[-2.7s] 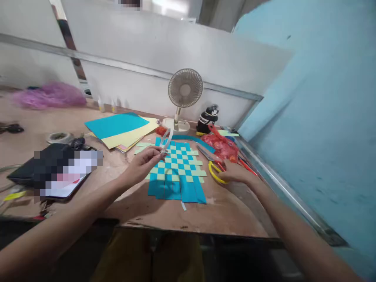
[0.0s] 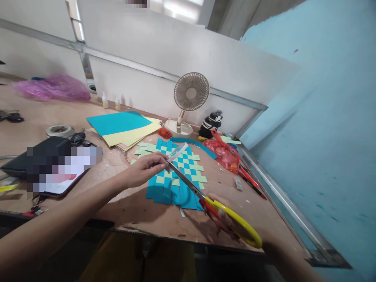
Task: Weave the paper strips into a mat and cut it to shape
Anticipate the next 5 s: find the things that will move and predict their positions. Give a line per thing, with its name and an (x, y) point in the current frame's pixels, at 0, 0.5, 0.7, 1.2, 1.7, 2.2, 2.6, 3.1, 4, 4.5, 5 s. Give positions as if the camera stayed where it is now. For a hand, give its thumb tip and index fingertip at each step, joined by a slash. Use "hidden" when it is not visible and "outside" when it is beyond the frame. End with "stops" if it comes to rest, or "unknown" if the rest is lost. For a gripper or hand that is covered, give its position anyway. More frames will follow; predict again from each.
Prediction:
red and yellow scissors: hidden hidden (219, 204) (224, 174) (222, 177) stops
thin tape roll: (178, 151) (180, 155) (173, 146) (127, 135) (126, 139) stops
small white tape piece: hidden hidden hidden hidden (159, 142) (169, 151) (167, 152) (170, 156) (167, 158) (161, 159) (156, 160)
left hand: (168, 165)/(168, 172) (170, 172)/(169, 179) (164, 158)/(164, 165) (136, 141)/(136, 142) (154, 149)/(159, 142) (169, 170)/(176, 169) (171, 172)/(178, 173) (170, 171)/(173, 166) (166, 167)/(170, 165) (159, 164)/(164, 157) (156, 160)/(163, 153)

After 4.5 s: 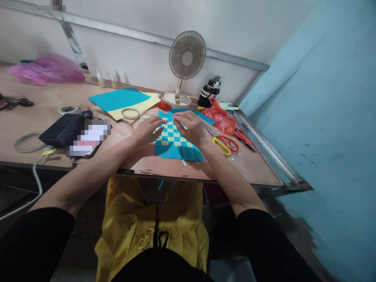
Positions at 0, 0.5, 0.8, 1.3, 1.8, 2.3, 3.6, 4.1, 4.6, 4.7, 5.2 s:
small white tape piece: (165, 123) (161, 125) (158, 126) (157, 127) (158, 127) (158, 126) (167, 119) (172, 122) (173, 124) (173, 125) (172, 130)
right hand: (174, 119)/(170, 118) (178, 120)/(175, 119) (182, 121)/(180, 121) (183, 121)/(181, 121) (184, 122)/(181, 123) (186, 121)/(183, 122) (169, 131)/(164, 116) (178, 126)/(171, 120) (177, 128)/(170, 122) (177, 129)/(169, 123) (176, 131)/(172, 129)

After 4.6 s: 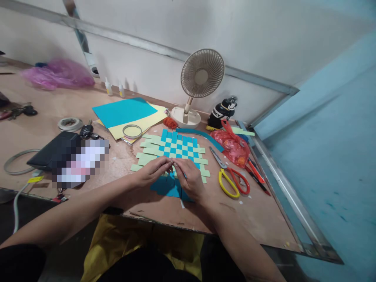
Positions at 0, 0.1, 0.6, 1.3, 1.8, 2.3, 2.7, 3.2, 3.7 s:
left hand: (170, 164)/(172, 169) (170, 165)/(172, 169) (169, 167)/(172, 169) (168, 171)/(171, 170) (168, 170)/(173, 171) (166, 168)/(171, 171) (167, 168)/(171, 168) (166, 171)/(171, 170) (180, 175)/(178, 181)
right hand: (176, 167)/(168, 159) (176, 167)/(168, 159) (176, 167)/(171, 163) (175, 170)/(169, 164) (176, 168)/(172, 167) (219, 168)/(217, 169) (191, 202)/(190, 186) (188, 191)/(189, 192) (191, 163)/(196, 167)

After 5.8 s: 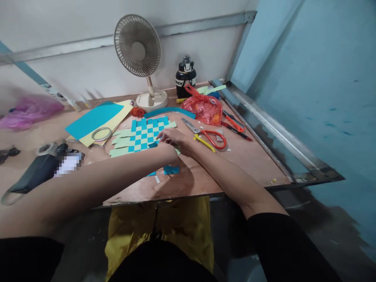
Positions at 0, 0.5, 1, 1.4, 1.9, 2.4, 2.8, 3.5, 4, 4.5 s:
right hand: (161, 136)/(158, 138) (162, 137)/(164, 138) (174, 130)/(170, 135) (169, 162)/(157, 158) (169, 163)/(158, 156) (169, 162)/(159, 158) (169, 162)/(157, 156) (169, 162)/(159, 158) stops

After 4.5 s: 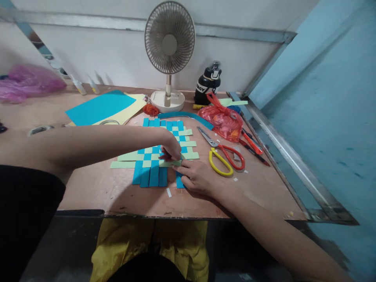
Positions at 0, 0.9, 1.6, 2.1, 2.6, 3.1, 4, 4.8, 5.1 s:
blue and green woven paper mat: (157, 152) (157, 152) (157, 152) (157, 152) (157, 152) (157, 152) (165, 150) (163, 148) (161, 144)
left hand: (173, 164)/(171, 162) (166, 136)/(168, 137) (166, 202)/(175, 167) (173, 201)/(179, 165) (175, 207)/(184, 166) (135, 148)/(132, 146) (147, 124)/(145, 121) (137, 124)/(135, 125) (132, 118)/(133, 120)
right hand: (182, 174)/(173, 169) (182, 175)/(172, 167) (183, 175)/(174, 170) (194, 163)/(184, 156) (192, 160)/(184, 149) (192, 154)/(188, 146) (177, 123)/(182, 122) (186, 107)/(191, 109) (191, 106)/(194, 107)

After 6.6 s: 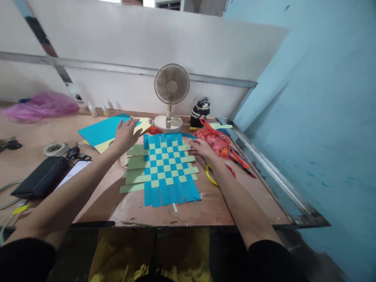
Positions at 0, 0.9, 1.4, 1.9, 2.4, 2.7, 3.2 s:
red and black pen: (246, 170) (249, 169) (251, 168) (190, 154) (157, 165) (158, 167) (159, 169)
left hand: (145, 130)/(144, 124) (156, 178)/(156, 160) (157, 173)/(157, 156) (161, 168)/(168, 171) (160, 169)/(166, 175) (160, 171)/(167, 178) (161, 173)/(167, 180)
right hand: (186, 140)/(188, 142) (235, 166)/(236, 163) (246, 161)/(248, 157) (191, 142)/(193, 132) (156, 154)/(161, 147) (157, 154)/(162, 150) (157, 156)/(162, 152)

